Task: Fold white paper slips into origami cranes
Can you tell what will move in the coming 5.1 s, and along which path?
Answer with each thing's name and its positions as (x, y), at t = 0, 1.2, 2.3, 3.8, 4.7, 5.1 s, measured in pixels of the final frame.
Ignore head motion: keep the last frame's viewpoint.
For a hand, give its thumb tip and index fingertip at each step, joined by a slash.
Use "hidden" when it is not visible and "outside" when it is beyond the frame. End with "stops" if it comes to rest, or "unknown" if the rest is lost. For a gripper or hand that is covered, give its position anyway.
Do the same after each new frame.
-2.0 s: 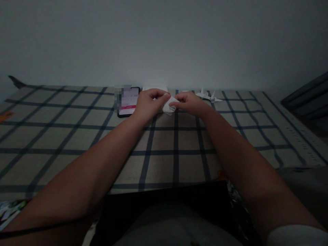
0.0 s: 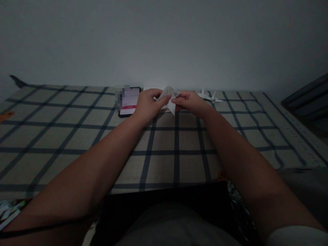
partly folded white paper slip: (169, 99) (168, 98) (170, 104) (170, 110) stops
left hand: (172, 95)/(167, 100) (169, 96)/(162, 102) (172, 97)/(168, 83) (172, 98)/(169, 100) stops
right hand: (169, 102)/(172, 103) (168, 100)/(173, 106) (173, 105)/(175, 105) (170, 93)/(173, 96) stops

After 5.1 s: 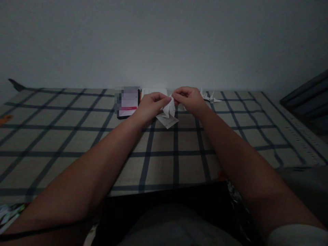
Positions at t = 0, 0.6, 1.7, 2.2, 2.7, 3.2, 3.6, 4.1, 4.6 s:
partly folded white paper slip: (168, 113) (167, 113) (169, 114) (166, 112) (168, 113) (168, 114) (168, 109) (168, 99) (171, 99)
left hand: (172, 100)/(168, 102) (171, 97)/(169, 101) (172, 97)/(170, 101) (167, 94)/(166, 98) (168, 94)/(167, 97) (166, 95)/(165, 99) (171, 95)/(168, 97) (167, 91)/(164, 94) (171, 93)/(168, 91)
right hand: (169, 95)/(173, 97) (168, 94)/(172, 97) (168, 96)/(170, 98) (167, 99)/(171, 101) (168, 101)/(171, 102) (167, 102)/(170, 103) (168, 95)/(173, 98) (167, 95)/(166, 96) (170, 93)/(170, 92)

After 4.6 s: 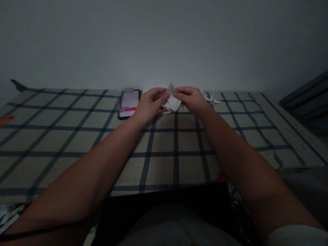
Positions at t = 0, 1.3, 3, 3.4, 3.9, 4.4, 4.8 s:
left hand: (171, 94)/(168, 92) (171, 99)/(167, 97) (170, 98)/(164, 96) (169, 99)/(166, 96) (173, 100)/(169, 102) (174, 102)/(169, 103) (171, 99)/(169, 101)
right hand: (171, 94)/(171, 93) (171, 98)/(171, 96) (171, 98)/(169, 96) (171, 96)/(171, 97) (170, 97)/(172, 91) (167, 98)/(171, 99) (165, 104)/(174, 108)

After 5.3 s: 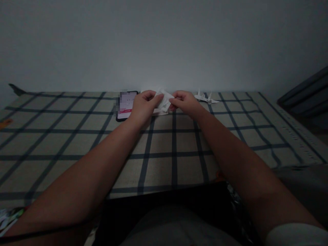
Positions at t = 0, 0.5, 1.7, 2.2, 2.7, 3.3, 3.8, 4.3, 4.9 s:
partly folded white paper slip: (163, 101) (168, 102) (169, 101) (166, 100) (168, 102) stops
left hand: (164, 96)/(160, 100) (168, 102)/(165, 104) (168, 103)/(163, 106) (165, 95)/(158, 104) (168, 99)/(164, 105) (172, 106)/(168, 106) (166, 104)/(168, 103) (170, 108)/(169, 99) (167, 102)/(170, 101)
right hand: (167, 101)/(171, 103) (167, 103)/(169, 99) (171, 98)/(174, 96) (167, 104)/(172, 103) (167, 100)/(170, 101) (169, 99)/(172, 98) stops

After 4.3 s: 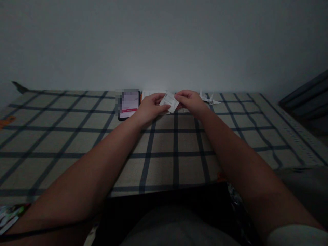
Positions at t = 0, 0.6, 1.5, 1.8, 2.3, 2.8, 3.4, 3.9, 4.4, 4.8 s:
partly folded white paper slip: (170, 103) (171, 103) (172, 103) (171, 103) (171, 102) (168, 98) (165, 97) (163, 100) stops
left hand: (172, 108)/(171, 99) (168, 102)/(171, 101) (170, 104)/(172, 103) (172, 110)/(173, 104) (168, 104)/(172, 99) (167, 100)/(163, 91) (168, 95)/(166, 96) (164, 103)/(167, 96) (169, 100)/(163, 90) (168, 96)/(165, 90)
right hand: (173, 97)/(175, 98) (174, 97)/(176, 98) (173, 98)/(175, 99) (173, 98)/(175, 99) (173, 98)/(175, 99) (169, 97)/(173, 101) (164, 110)/(166, 103) (165, 110)/(163, 107) (168, 105)/(170, 107) (168, 102)/(170, 106)

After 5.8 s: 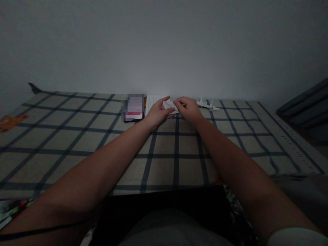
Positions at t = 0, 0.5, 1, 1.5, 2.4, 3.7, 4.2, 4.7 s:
left hand: (175, 109)/(171, 97) (170, 106)/(167, 99) (171, 109)/(168, 104) (173, 109)/(170, 103) (173, 111)/(172, 104) (174, 110)/(170, 102) (174, 110)/(171, 103) (168, 105)/(167, 99)
right hand: (173, 102)/(175, 108) (170, 111)/(167, 106) (172, 105)/(171, 109) (172, 108)/(169, 108) (173, 108)/(172, 108) (173, 107)/(173, 108) (174, 107)/(171, 106) (170, 104)/(166, 101)

